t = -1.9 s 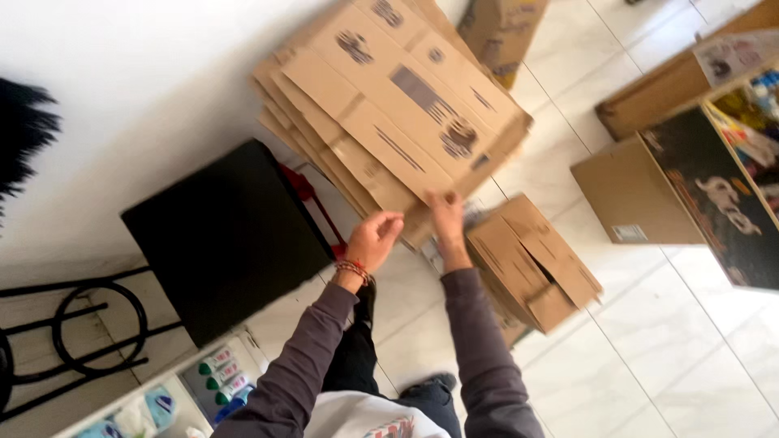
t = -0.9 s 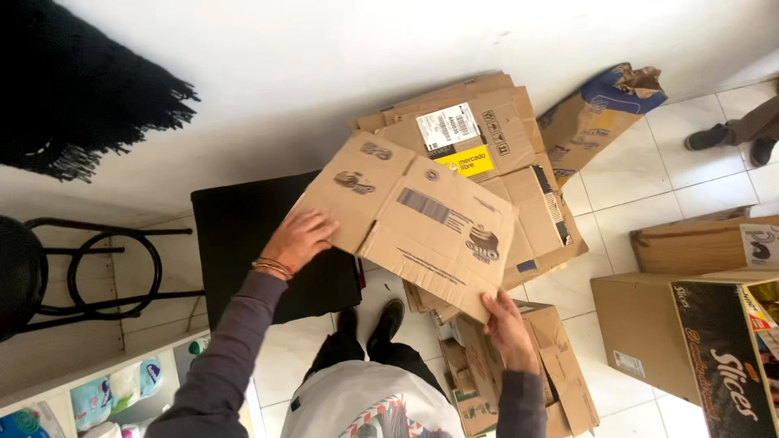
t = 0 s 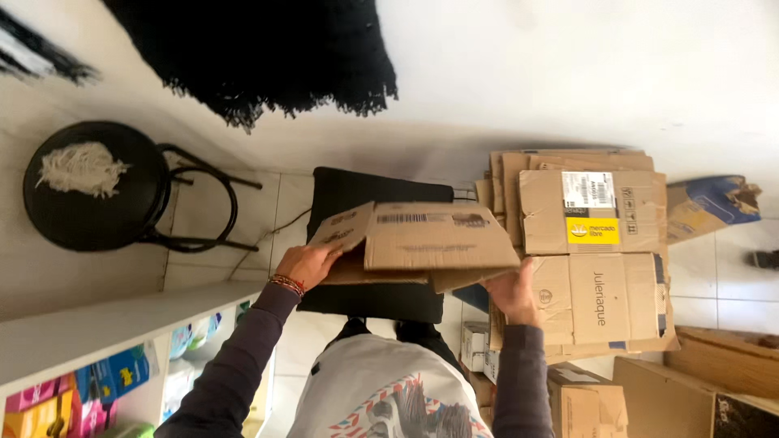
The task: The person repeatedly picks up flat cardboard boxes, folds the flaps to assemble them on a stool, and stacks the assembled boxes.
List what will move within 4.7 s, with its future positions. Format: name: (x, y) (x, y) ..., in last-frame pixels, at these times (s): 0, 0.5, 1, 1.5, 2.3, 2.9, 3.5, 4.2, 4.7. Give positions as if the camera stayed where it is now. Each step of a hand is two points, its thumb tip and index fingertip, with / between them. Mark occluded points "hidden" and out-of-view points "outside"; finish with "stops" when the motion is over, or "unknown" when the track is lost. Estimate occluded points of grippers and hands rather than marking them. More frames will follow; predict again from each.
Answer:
Oreo cardboard box: (414, 243) (402, 242) (395, 235) (401, 236) (410, 236) (407, 230) (401, 237) stops
left hand: (339, 254)/(341, 249) (316, 223)/(313, 229) (332, 213)/(326, 213) (330, 212)/(326, 210) (426, 240)/(416, 202) (427, 219)/(406, 197) (368, 235)/(370, 215) (367, 219)/(376, 196) (357, 221)/(329, 199)
right hand: (534, 247)/(486, 227) (489, 250)/(497, 226) (412, 262)/(438, 208) (403, 243)/(412, 223) (462, 241)/(469, 220) (429, 253)/(435, 237) (379, 250)/(390, 248) (402, 257)/(405, 244) (474, 222)/(451, 240)

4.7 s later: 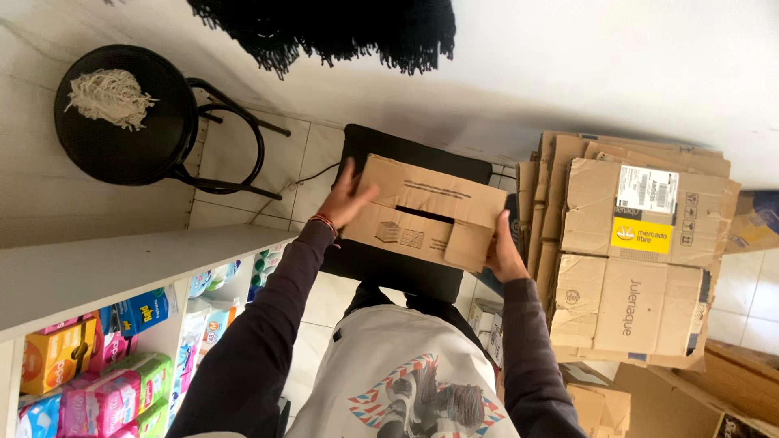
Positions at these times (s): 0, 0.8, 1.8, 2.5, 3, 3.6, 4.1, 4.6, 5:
Oreo cardboard box: (426, 213) (427, 190) (427, 205) (417, 198) (418, 202) (422, 209) (430, 219) (434, 217) (446, 199)
left hand: (382, 186)/(355, 157) (378, 231)/(357, 180) (377, 215)/(391, 188) (448, 211)/(437, 168) (458, 198)/(432, 173) (384, 205)/(389, 184) (397, 204)/(415, 182) (397, 208)/(384, 177) (343, 169)/(359, 194)
right hand: (509, 206)/(479, 219) (502, 218)/(494, 214) (449, 222)/(467, 212) (457, 227)/(462, 202) (431, 234)/(435, 224) (400, 223)/(411, 217) (413, 238)/(420, 234) (472, 218)/(492, 223) (539, 240)/(505, 240)

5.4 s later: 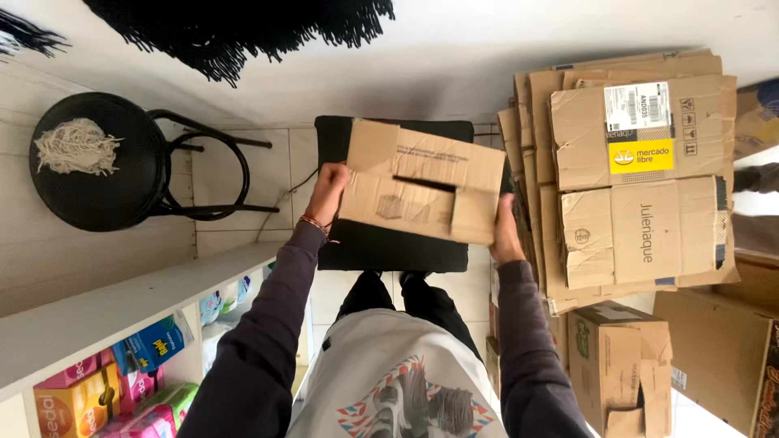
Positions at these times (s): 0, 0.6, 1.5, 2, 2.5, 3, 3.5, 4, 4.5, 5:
Oreo cardboard box: (421, 183) (445, 189) (515, 261) (594, 426) outside outside outside (566, 409) (592, 431) (592, 431)
left hand: (346, 165)/(346, 168) (391, 162)/(379, 145) (485, 193)/(481, 172) (555, 337)/(574, 321) outside outside outside/(541, 405) (511, 385)/(522, 364) (537, 432)/(542, 404) outside
right hand: (510, 189)/(479, 186) (506, 212)/(513, 205) (551, 323)/(565, 303) outside/(597, 437) outside outside outside (523, 416)/(521, 413) (536, 434)/(538, 433) outside

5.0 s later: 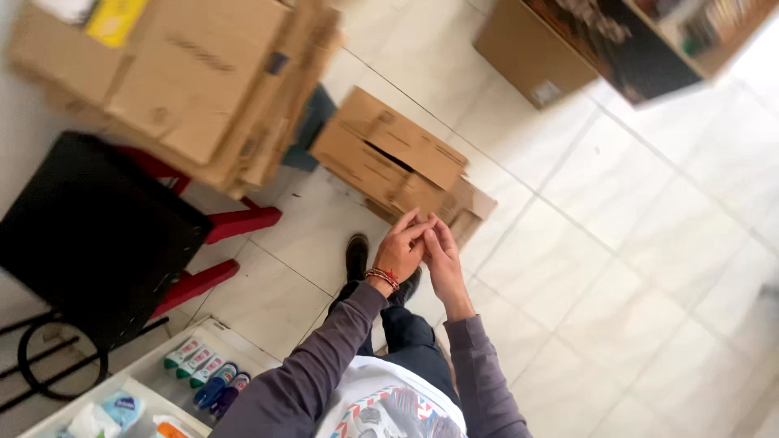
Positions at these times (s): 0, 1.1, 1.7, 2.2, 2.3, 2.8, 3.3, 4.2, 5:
Mercado Libre cardboard box with yellow label: (152, 58) (179, 23) (143, 86) (96, 163) (83, 177) (87, 201) (32, 215) outside outside
left hand: (427, 235)/(436, 219) (185, 141)/(185, 143) (116, 164)/(112, 158) (41, 235)/(41, 227) (42, 243)/(43, 238) (30, 262)/(15, 261) (85, 220)/(75, 217) outside/(9, 260) outside
right hand: (430, 231)/(431, 212) (245, 111)/(264, 119) (275, 71)/(264, 81) (196, 105)/(197, 103) (154, 116)/(180, 114) (129, 132)/(136, 154) (109, 219)/(114, 201) (27, 200)/(20, 168) (23, 268)/(49, 227)

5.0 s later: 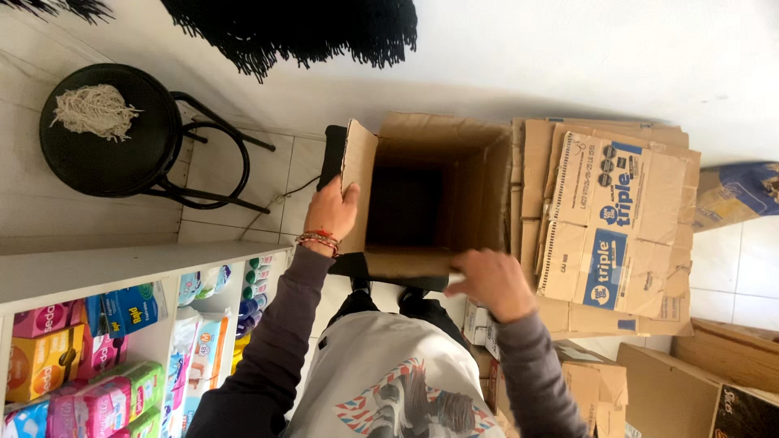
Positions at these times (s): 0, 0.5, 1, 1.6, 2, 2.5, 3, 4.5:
left hand: (351, 187)/(349, 186) (355, 183)/(342, 179) (386, 221)/(365, 176) (420, 201)/(389, 165) (437, 210)/(426, 173) (446, 165)/(441, 157) (453, 165)/(438, 160) (420, 212)/(425, 153)
right hand: (434, 295)/(458, 277) (437, 229)/(455, 221) (430, 196)/(467, 125) (426, 232)/(431, 182) (460, 203)/(478, 166) (464, 211)/(461, 174) (430, 225)/(430, 198) (409, 223)/(428, 204)

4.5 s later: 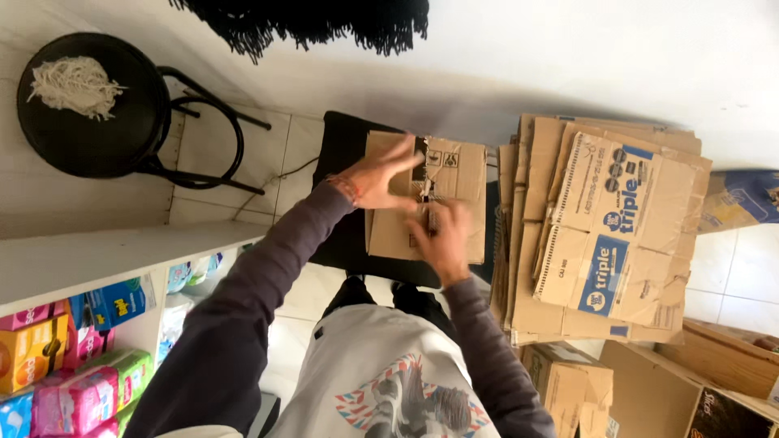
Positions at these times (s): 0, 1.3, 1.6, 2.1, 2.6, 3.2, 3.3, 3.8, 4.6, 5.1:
Mercado Libre cardboard box with yellow label: (426, 198) (440, 174) (412, 200) (409, 212) (407, 212) (400, 219) (400, 217) (395, 216) (409, 218) (400, 211)
left hand: (417, 212)/(426, 149) (379, 221)/(374, 164) (367, 204)/(356, 184) (335, 196)/(332, 167) (387, 199)/(344, 163) (360, 245)/(337, 215) (365, 240)/(339, 215) (369, 227)/(357, 205) (401, 223)/(398, 202) (423, 191)/(418, 179)
right hand: (405, 221)/(426, 203) (515, 196)/(491, 187) (482, 209)/(472, 201) (482, 200)/(499, 151) (449, 197)/(441, 195) (433, 205)/(451, 182) (432, 211)/(455, 168) (403, 209)/(412, 188) (465, 206)/(493, 184) (444, 217)/(447, 183)

